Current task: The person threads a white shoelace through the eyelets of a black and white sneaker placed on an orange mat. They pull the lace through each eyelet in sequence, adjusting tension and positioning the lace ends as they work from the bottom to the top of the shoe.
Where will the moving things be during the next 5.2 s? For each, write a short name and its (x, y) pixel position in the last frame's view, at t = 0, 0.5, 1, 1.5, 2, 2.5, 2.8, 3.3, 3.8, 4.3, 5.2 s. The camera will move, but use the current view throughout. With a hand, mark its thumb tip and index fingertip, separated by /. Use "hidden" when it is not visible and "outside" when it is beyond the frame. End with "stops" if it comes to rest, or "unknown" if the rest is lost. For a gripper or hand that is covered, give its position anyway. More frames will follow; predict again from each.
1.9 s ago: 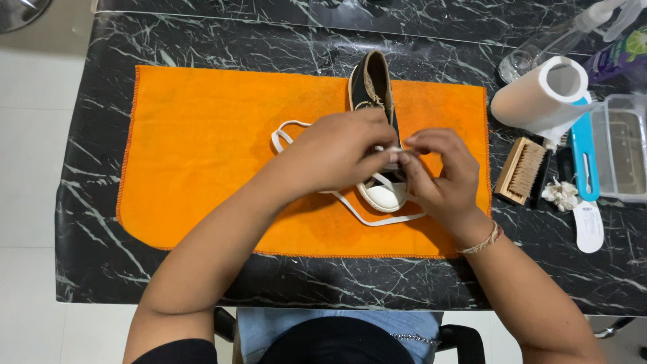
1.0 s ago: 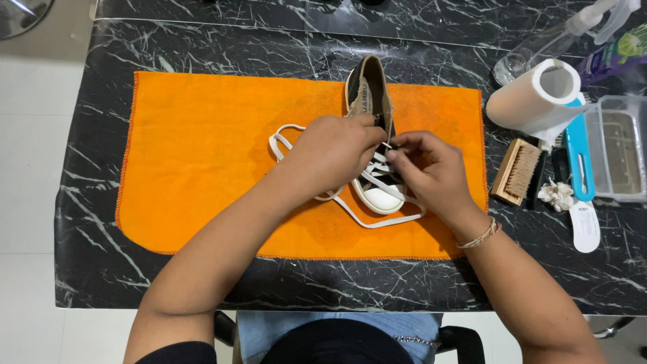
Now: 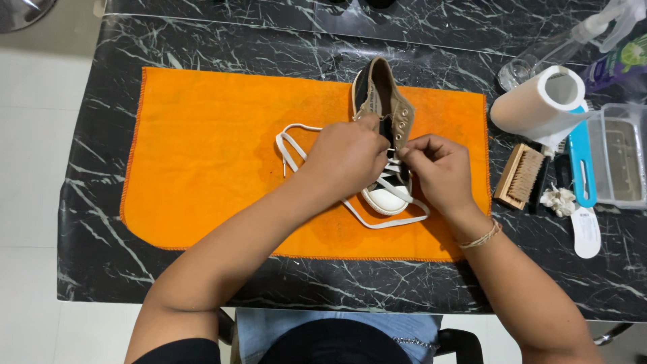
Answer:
right hand: (402, 150)/(401, 149) (408, 151)/(401, 140) (454, 121)/(444, 124) (419, 137)/(414, 137) (458, 115)/(477, 89) (503, 103)/(497, 105) (411, 149)/(407, 139) (434, 133)/(439, 110) (483, 104)/(483, 95) (491, 100)/(489, 101) (409, 145)/(406, 139)

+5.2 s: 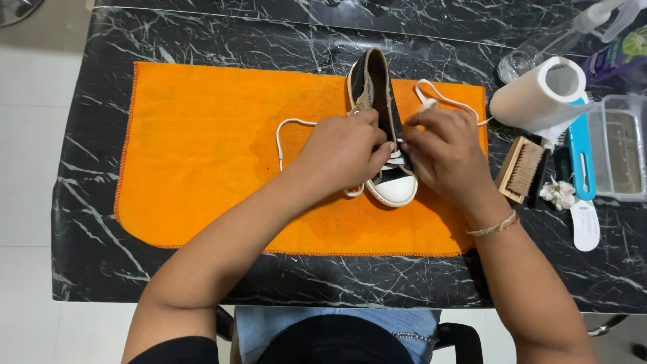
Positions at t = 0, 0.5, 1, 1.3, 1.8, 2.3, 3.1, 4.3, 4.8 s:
black and white sneaker: (385, 128) (384, 128) (384, 128) (384, 127) (383, 127) (375, 146) (374, 149) (375, 144) (371, 142)
white shoelace: (394, 160) (394, 158) (394, 158) (396, 157) (387, 156) (374, 173) (370, 172) (401, 172) (406, 181)
left hand: (384, 146)/(376, 152) (389, 146)/(377, 151) (388, 145)/(377, 151) (389, 145)/(376, 153) (353, 142)/(368, 137) (362, 154)/(365, 154) (372, 147)/(388, 142) (403, 182)/(385, 175) (387, 167)/(440, 136)
right hand: (407, 139)/(403, 133) (419, 127)/(424, 106) (427, 124)/(432, 100) (426, 120)/(425, 123) (432, 137)/(425, 108) (450, 136)/(464, 76) (455, 121)/(432, 99) (505, 105)/(509, 88) (436, 162)/(425, 157)

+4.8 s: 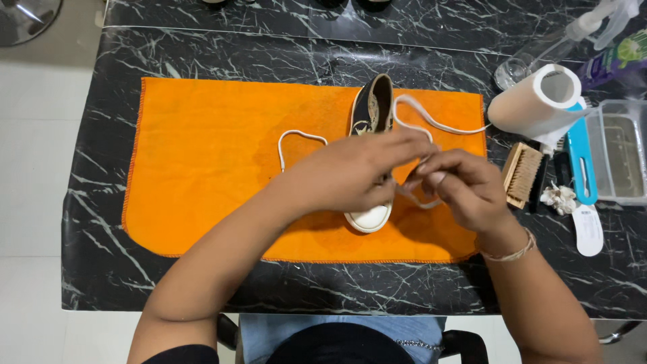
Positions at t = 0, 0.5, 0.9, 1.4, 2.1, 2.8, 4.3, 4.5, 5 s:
white shoelace: (404, 189) (378, 178) (370, 178) (370, 178) (367, 178) (365, 177) (356, 176) stops
left hand: (386, 175)/(436, 145) (379, 151)/(370, 151) (382, 143)/(371, 148) (381, 159)/(380, 156) (371, 152)/(375, 148) (354, 147)/(346, 148) (350, 147)/(348, 151) (348, 148)/(352, 149) (347, 153)/(348, 153)
right hand: (434, 170)/(424, 165) (492, 127)/(472, 125) (498, 114)/(492, 98) (426, 169)/(420, 175) (400, 160)/(399, 147) (396, 164)/(389, 160) (378, 158)/(377, 161) (373, 159)/(372, 161) (371, 161)/(371, 156)

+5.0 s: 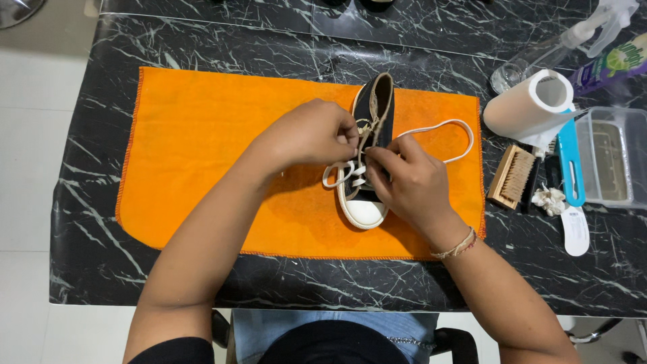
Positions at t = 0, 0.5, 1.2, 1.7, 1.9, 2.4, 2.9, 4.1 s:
left hand: (348, 149)/(349, 150) (348, 148)/(346, 153) (273, 99)/(253, 99) (347, 153)/(336, 152) (322, 131)/(308, 136) (349, 153)/(341, 149) (342, 143)/(339, 125) (329, 149)/(336, 148)
right hand: (372, 158)/(372, 153) (369, 158)/(370, 151) (380, 164)/(383, 152) stops

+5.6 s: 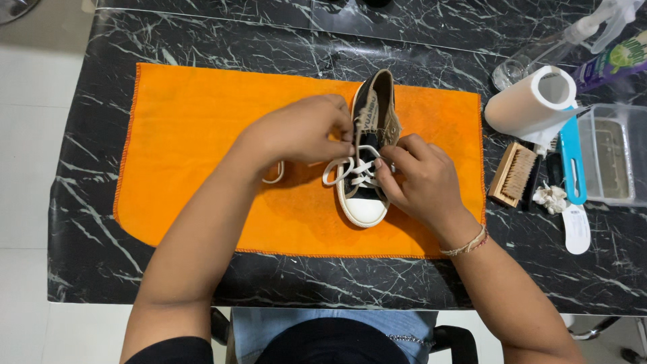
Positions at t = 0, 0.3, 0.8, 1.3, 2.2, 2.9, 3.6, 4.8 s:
white shoelace: (363, 168) (361, 168) (362, 168) (362, 167) (367, 168) (366, 167) (367, 174) (380, 160)
left hand: (348, 147)/(343, 146) (295, 112)/(269, 116) (337, 150)/(326, 148) (297, 122)/(275, 118) (373, 123)/(356, 126) (332, 160)/(336, 152) (370, 169)/(361, 166) (394, 177)/(412, 173)
right hand: (378, 160)/(382, 155) (377, 161)/(382, 155) (377, 161)/(383, 154) (378, 162)/(384, 153) (393, 166)/(392, 153) (394, 166)/(389, 152) (390, 180)/(389, 184) (394, 184)/(395, 189)

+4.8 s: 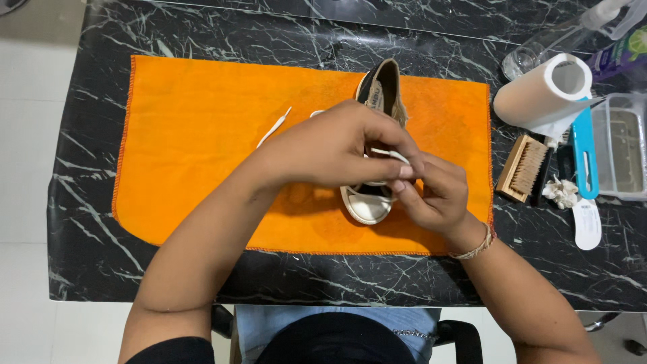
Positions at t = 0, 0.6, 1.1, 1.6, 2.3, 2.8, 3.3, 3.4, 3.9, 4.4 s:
white shoelace: (385, 156) (370, 169) (374, 170) (375, 171) (377, 172) (384, 170) (387, 167) stops
left hand: (400, 174)/(419, 170) (385, 125)/(387, 123) (381, 140)/(373, 143) (373, 140)/(366, 142) (380, 145)/(378, 142) (378, 145)/(371, 147) stops
right hand: (399, 180)/(400, 185) (397, 143)/(392, 147) (403, 143)/(401, 142) (402, 143)/(399, 143) (399, 146)/(400, 143) (464, 118)/(458, 120) (412, 144)/(413, 139) (431, 133)/(428, 133) (408, 143)/(410, 141) (408, 144)/(404, 130)

